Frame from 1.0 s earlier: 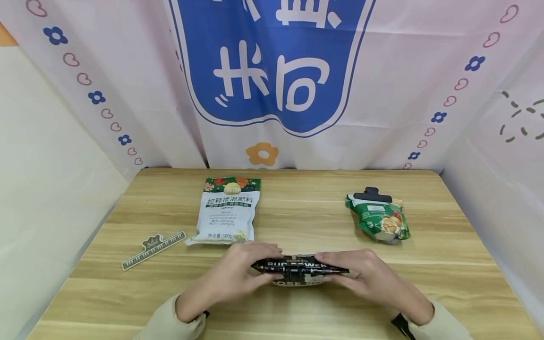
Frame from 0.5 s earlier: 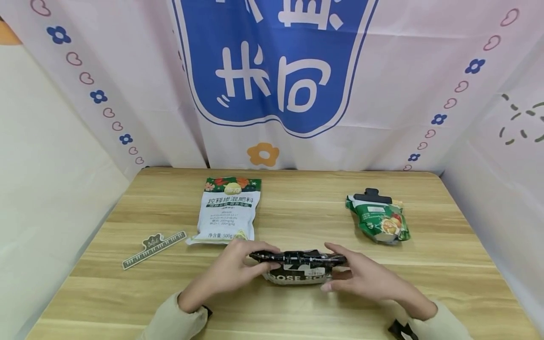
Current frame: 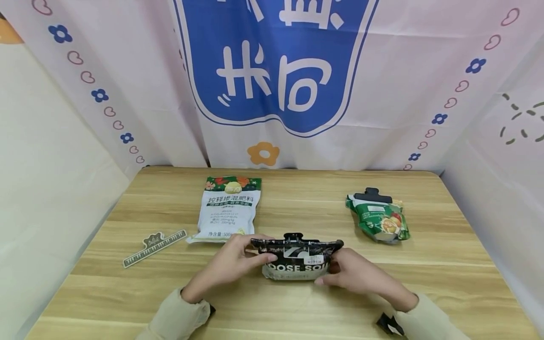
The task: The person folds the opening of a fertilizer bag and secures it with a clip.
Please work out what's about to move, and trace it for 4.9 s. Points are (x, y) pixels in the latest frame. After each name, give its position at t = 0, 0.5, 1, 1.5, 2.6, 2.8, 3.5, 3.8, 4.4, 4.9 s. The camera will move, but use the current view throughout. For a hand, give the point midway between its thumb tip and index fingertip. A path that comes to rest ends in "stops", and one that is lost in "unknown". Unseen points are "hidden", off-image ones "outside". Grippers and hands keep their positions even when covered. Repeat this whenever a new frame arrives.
black and white Loose Soil bag with black clip: (297, 262) (299, 257) (303, 239) (304, 226) (308, 211) stops
left hand: (270, 251) (273, 241) (276, 219) (272, 202) (278, 195) (280, 196) (280, 198) (283, 206) (278, 196) (267, 186)
right hand: (312, 280) (310, 267) (313, 252) (315, 240) (317, 218) (317, 218) (319, 218) (322, 212) (322, 210) (313, 207)

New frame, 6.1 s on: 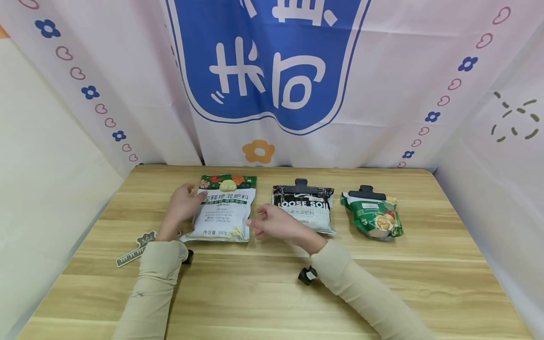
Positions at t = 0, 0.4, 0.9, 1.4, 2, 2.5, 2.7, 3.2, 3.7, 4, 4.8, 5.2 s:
white and green fertilizer bag: (224, 210) (223, 209) (223, 209) (222, 208) (226, 206) (232, 202) (238, 203) (261, 210) (278, 223) (283, 236) (282, 247) (282, 246)
left hand: (193, 187) (193, 198) (198, 202) (199, 202) (201, 197) (205, 191) (209, 191) (232, 200) (248, 212) (250, 236) (253, 246) (254, 245)
right hand: (244, 215) (238, 217) (231, 226) (230, 225) (232, 226) (242, 224) (251, 222) (277, 230) (293, 247) (292, 254) stops

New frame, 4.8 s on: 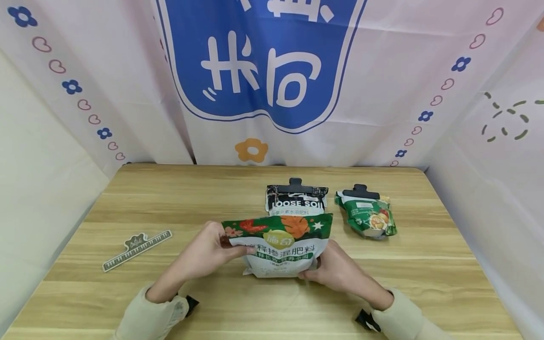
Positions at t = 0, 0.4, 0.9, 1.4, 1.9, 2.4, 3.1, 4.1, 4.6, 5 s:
left hand: (248, 249) (249, 248) (261, 241) (266, 233) (264, 229) (262, 227) (252, 232) (249, 235) (242, 217) (250, 230)
right hand: (288, 259) (286, 256) (286, 238) (288, 237) (295, 238) (299, 237) (302, 235) (304, 236) (303, 226) (296, 233)

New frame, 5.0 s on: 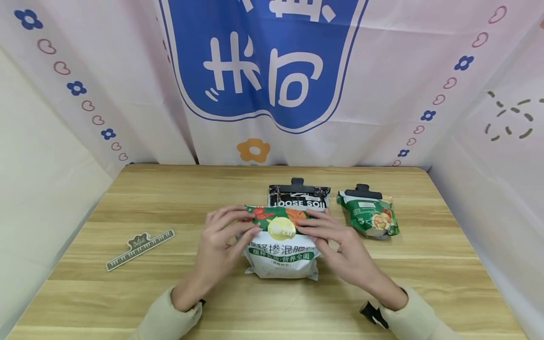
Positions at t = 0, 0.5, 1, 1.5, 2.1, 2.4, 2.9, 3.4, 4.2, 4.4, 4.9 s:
white and green fertilizer bag: (282, 246) (282, 250) (282, 258) (283, 260) stops
left hand: (252, 229) (252, 241) (249, 245) (245, 245) (243, 247) (242, 248) (228, 242) (191, 226) (146, 229) (142, 234) (138, 242)
right hand: (298, 233) (291, 242) (294, 248) (297, 248) (297, 255) stops

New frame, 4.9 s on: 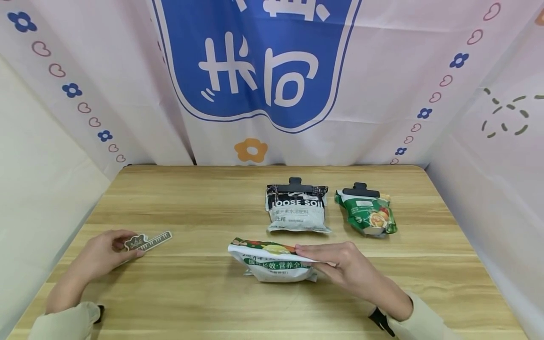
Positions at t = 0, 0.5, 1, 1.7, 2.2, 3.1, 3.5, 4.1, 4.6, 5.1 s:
piano-key patterned clip: (139, 247) (138, 248) (139, 248) (163, 227) (179, 219) (237, 241) (268, 252) (280, 251) (285, 252) (284, 255)
left hand: (136, 244) (132, 243) (134, 245) (155, 223) (171, 216) (227, 236) (255, 249) (268, 249) (271, 250) (273, 254)

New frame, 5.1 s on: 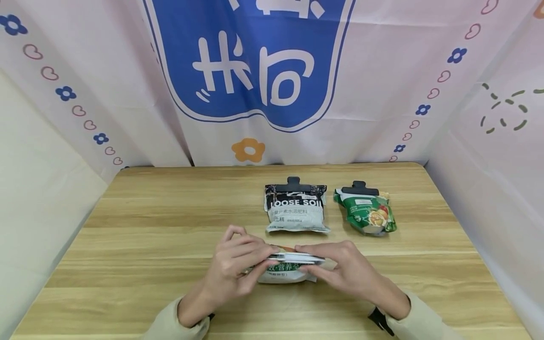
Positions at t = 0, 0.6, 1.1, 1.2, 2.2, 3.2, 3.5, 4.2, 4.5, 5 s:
white and green fertilizer bag: (282, 268) (283, 270) (280, 269) (278, 268) (279, 266) (270, 261) (263, 254) (246, 229) (236, 220) (228, 211)
piano-key patterned clip: (280, 258) (278, 261) (277, 258) (275, 256) (276, 257) (267, 241) (261, 228) (241, 198) (234, 186) (225, 179)
left hand: (271, 256) (270, 262) (259, 254) (256, 254) (254, 259) (245, 252) (237, 243) (219, 219) (211, 207) (202, 197)
right hand: (292, 259) (292, 260) (292, 258) (292, 257) (287, 273) (274, 264) (270, 262) (262, 248) (253, 236) (245, 225)

